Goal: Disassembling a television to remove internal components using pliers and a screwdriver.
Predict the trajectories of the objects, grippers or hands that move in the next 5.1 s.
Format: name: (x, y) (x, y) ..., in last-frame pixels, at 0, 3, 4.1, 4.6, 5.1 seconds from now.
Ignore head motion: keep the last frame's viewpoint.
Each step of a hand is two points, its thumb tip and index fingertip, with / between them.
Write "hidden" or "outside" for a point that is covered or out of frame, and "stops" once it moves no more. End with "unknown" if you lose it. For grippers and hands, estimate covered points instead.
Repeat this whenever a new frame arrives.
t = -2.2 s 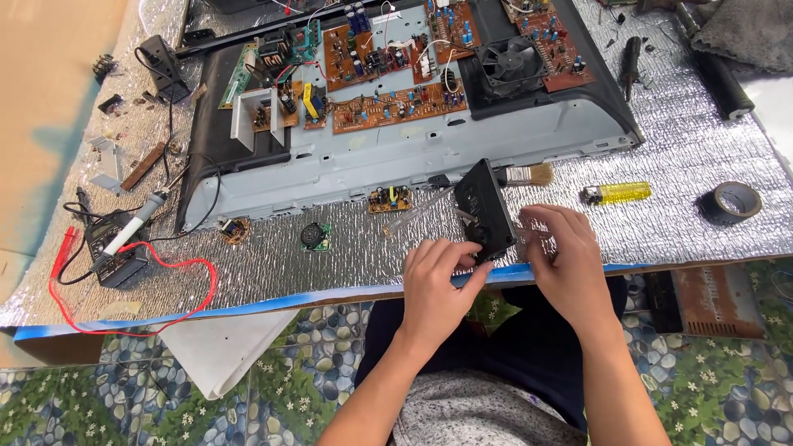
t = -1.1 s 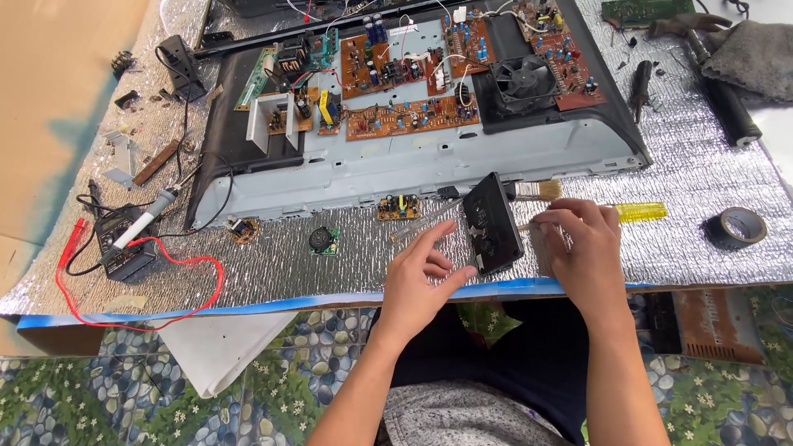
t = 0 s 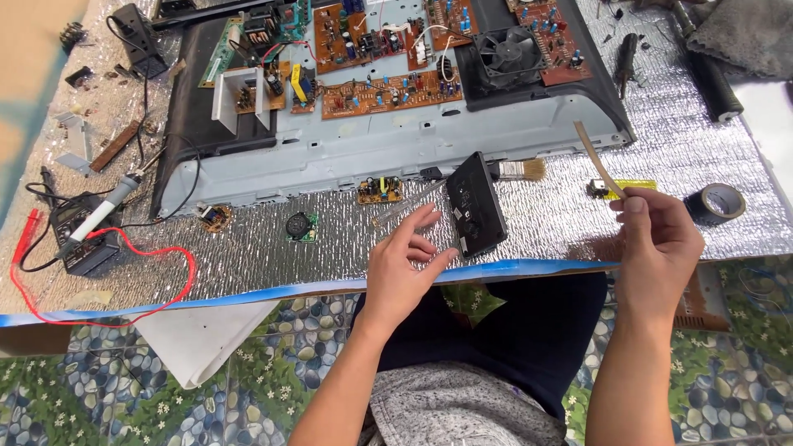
black plastic cover: (476, 206) (493, 214) (486, 221) (462, 212) (469, 222)
strip of brown tape: (596, 160) (665, 170) stops
left hand: (452, 256)/(431, 204) (418, 225)/(397, 183) (458, 251)/(452, 251) (445, 233)/(439, 237) (454, 246)/(449, 247)
right hand: (633, 201)/(630, 193) (546, 202)/(515, 212) (522, 231)/(536, 230) (490, 216)/(506, 218) (496, 237)/(503, 222)

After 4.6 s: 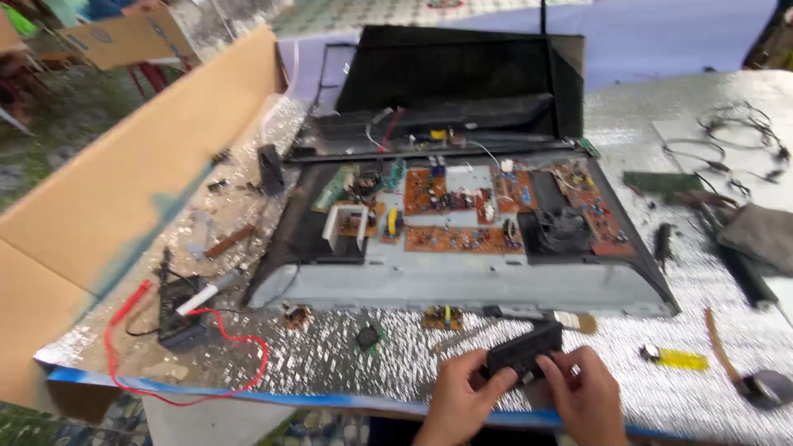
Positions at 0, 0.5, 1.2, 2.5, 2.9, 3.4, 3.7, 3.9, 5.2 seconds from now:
black plastic cover: (523, 351) (531, 363) (544, 360) (521, 361) (535, 319) (514, 250) (520, 270) (508, 274) (662, 195)
left hand: (506, 369)/(498, 371) (516, 385)/(511, 385) (516, 389)/(509, 389) (513, 388)/(504, 389) (503, 343)/(504, 341) (471, 257)/(471, 238) (472, 272)/(471, 243) (470, 281)/(466, 248) (470, 263)/(459, 234)
right hand: (543, 357)/(559, 362) (553, 382)/(560, 367) (573, 376)/(581, 361) (545, 377)/(555, 368) (580, 312)/(589, 297) (533, 249)/(545, 233) (562, 278)/(559, 258) (535, 302)/(538, 248) (662, 209)/(689, 210)

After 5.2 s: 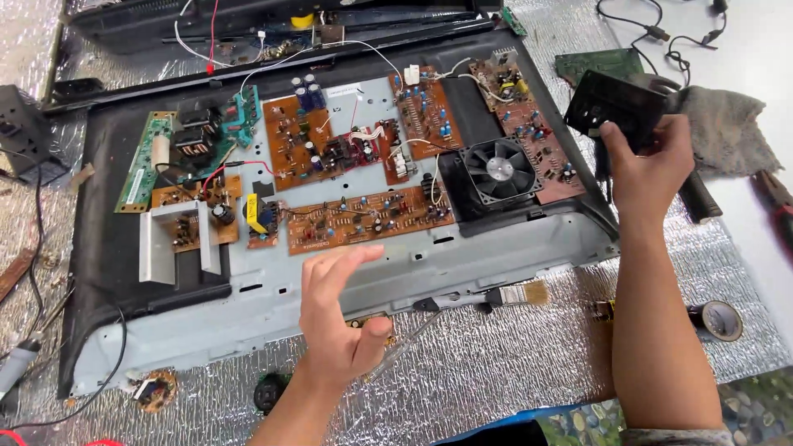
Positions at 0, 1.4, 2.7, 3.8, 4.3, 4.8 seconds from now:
black plastic cover: (613, 109) (575, 104) stops
black-handled screwdriver: (602, 164) (702, 103) (672, 131) (719, 122) (660, 131) (657, 148)
left hand: (389, 321)/(363, 254) (395, 311)/(374, 255) (394, 306)/(372, 253) stops
right hand: (612, 130)/(643, 131) (690, 114)/(719, 96) (651, 136)/(646, 145) (709, 99)/(687, 121) (657, 112)/(647, 123) (685, 100)/(668, 121)

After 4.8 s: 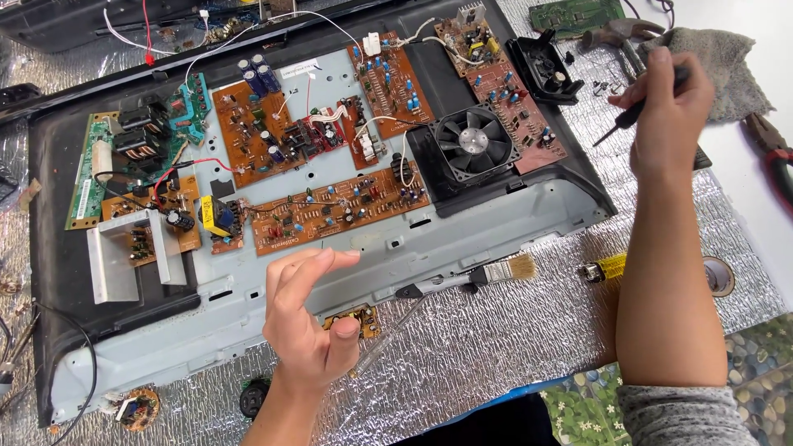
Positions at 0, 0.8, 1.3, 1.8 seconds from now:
black-handled screwdriver: (638, 108) (623, 127) (614, 126) (624, 128)
right hand: (667, 51)/(650, 76) (711, 59)/(690, 112) (712, 54)/(693, 104) (707, 66)/(692, 112)

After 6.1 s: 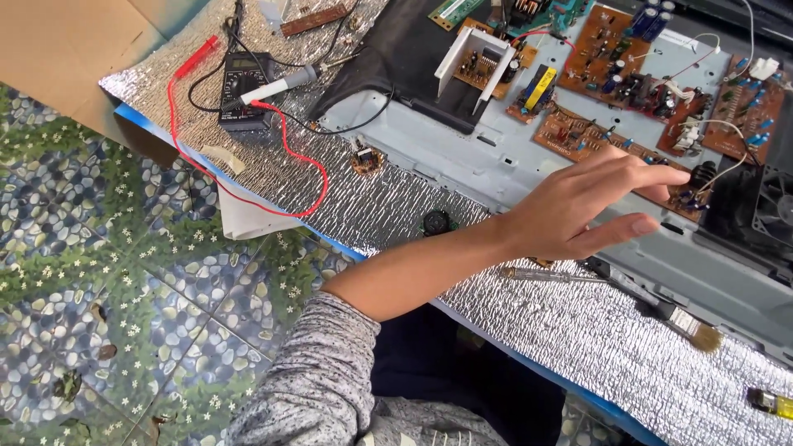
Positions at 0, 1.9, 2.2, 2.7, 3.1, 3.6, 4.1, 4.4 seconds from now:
clear-handled tester screwdriver: (548, 275) (548, 275) (548, 275) (548, 275) (548, 275) (548, 275) (572, 297) (610, 309)
left hand: (643, 227)/(674, 177) (651, 214)/(685, 164) (622, 188)/(662, 158) (656, 243)/(677, 229) (664, 247)/(674, 235) (662, 251)/(669, 242) (662, 256)/(668, 246) (660, 254)/(670, 238)

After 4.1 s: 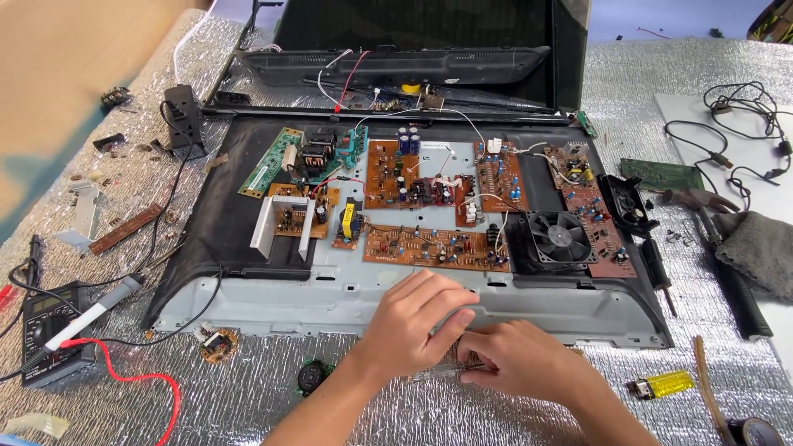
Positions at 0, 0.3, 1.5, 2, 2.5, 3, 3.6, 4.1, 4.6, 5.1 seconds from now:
clear-handled tester screwdriver: (444, 370) (471, 372) (490, 361) (472, 321) (429, 303) (449, 310) (438, 315) (498, 320) (451, 313) (442, 316)
left hand: (472, 314)/(474, 302) (469, 313)/(473, 295) (486, 345)/(480, 311) (480, 341)/(481, 304) (483, 340)/(481, 305) stops
right hand: (473, 384)/(473, 365) (481, 385)/(483, 371) (460, 368)/(482, 360) (467, 353)/(481, 351) (485, 356)/(502, 360) (510, 350)/(520, 352) (497, 360)/(510, 356) (573, 357)/(562, 350) (500, 374)/(511, 363) (485, 387)/(491, 368)

